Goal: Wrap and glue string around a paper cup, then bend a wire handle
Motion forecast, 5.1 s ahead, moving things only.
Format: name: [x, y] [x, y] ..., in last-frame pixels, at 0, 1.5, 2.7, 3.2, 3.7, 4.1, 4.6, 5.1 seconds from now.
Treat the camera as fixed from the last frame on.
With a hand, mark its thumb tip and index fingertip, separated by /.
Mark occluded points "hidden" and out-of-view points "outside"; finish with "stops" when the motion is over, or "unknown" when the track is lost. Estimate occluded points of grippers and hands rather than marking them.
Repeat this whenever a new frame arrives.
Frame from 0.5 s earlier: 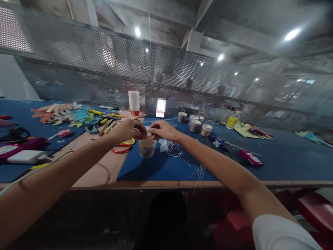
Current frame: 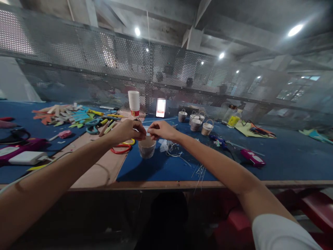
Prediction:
short white wire piece: [147, 133] [146, 134] [146, 134] [145, 134] [146, 133] [152, 127] [159, 143] [168, 168]
left hand: [145, 137]/[145, 135] [141, 137]/[144, 135] [150, 151]/[143, 139] [149, 151]/[143, 137] [149, 151]/[143, 137] [148, 149]/[142, 136] [150, 156]/[145, 142] [165, 173]/[164, 167]
right hand: [148, 130]/[149, 132] [146, 131]/[148, 133] [147, 131]/[146, 132] [146, 132]/[145, 133] [147, 129]/[145, 133] [151, 123]/[149, 124] [162, 143]/[159, 142] [173, 165]/[169, 164]

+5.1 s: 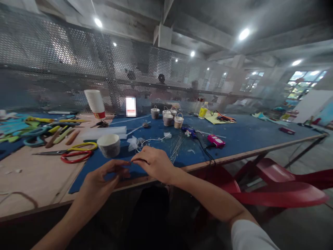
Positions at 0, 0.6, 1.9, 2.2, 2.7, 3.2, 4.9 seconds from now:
short white wire piece: [130, 165] [134, 166] [125, 169] [125, 170] [125, 168] [147, 137] [118, 175]
small brown twine ball: [146, 125] [146, 125] [145, 123] [144, 124] [155, 116] [164, 115] [168, 130]
left hand: [126, 171]/[127, 166] [136, 160]/[135, 162] [132, 159]/[131, 163] [133, 159]/[131, 163] [134, 155]/[133, 159] [152, 130]/[153, 131] [133, 164]/[131, 167]
right hand: [135, 161]/[131, 161] [139, 156]/[136, 157] [145, 125]/[145, 122] [145, 126]/[144, 123] [150, 117]/[149, 119] [164, 111]/[161, 117] [163, 133]/[162, 130]

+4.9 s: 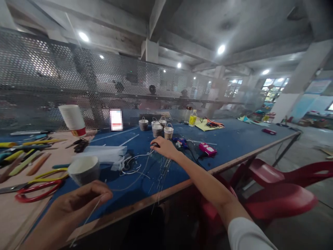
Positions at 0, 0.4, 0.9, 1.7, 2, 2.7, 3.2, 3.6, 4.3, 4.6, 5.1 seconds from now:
short white wire piece: [89, 217] [112, 209] [123, 200] [117, 201] [118, 203] [123, 203] [118, 203] [118, 201] [136, 171] [138, 151] [148, 152]
small brown twine ball: [156, 145] [166, 134] [168, 128] [127, 138] stops
left hand: [112, 196]/[111, 200] [124, 188]/[121, 195] [131, 184]/[129, 190] [127, 183]/[126, 189] [127, 184]/[126, 190] [129, 184]/[129, 189] [126, 184]/[127, 189] [124, 181]/[126, 184] [131, 165]/[131, 169] [137, 147]/[138, 152] [145, 147]/[143, 150]
right hand: [152, 147]/[151, 145] [163, 136]/[162, 132] [167, 129]/[166, 125] [142, 131]/[139, 133] [140, 146]/[133, 146] [126, 146]/[123, 143] [121, 141]/[123, 136] [123, 153]/[119, 157] [139, 154]/[139, 154] [138, 147]/[133, 149] [145, 141]/[145, 141]

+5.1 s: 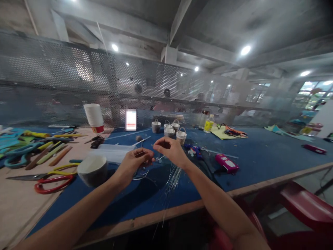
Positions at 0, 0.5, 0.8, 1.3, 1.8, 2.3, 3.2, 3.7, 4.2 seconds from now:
short white wire piece: [157, 159] [151, 157] [152, 157] [153, 153] [155, 148] [156, 151] [154, 153] [150, 154] [150, 154]
left hand: [154, 153]/[152, 156] [154, 156]/[153, 157] [155, 156]/[152, 158] [155, 156]/[151, 159] [155, 158]/[152, 160] [157, 160]/[153, 162] [153, 156]/[153, 155] [151, 155]/[150, 152] [150, 153]/[150, 146]
right hand: [155, 147]/[154, 147] [150, 152]/[151, 153] [152, 149]/[152, 153] [152, 147]/[152, 152] [152, 147]/[154, 152] [157, 142]/[158, 145] [155, 145]/[154, 146] [154, 145]/[152, 146] [151, 149]/[151, 151]

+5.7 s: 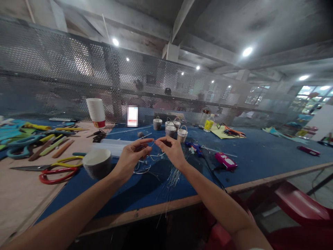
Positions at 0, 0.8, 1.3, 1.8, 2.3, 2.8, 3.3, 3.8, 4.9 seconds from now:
left hand: [153, 148]/[153, 140] [153, 148]/[155, 142] [152, 147]/[154, 145] [150, 142]/[152, 148] [154, 148]/[151, 153] stops
right hand: [157, 142]/[156, 143] [156, 143]/[156, 145] [156, 144]/[155, 146] [156, 145]/[155, 146] [154, 147]/[154, 148] [154, 146]/[154, 148] [155, 148]/[153, 149] [154, 151]/[153, 151] [154, 147]/[154, 148]

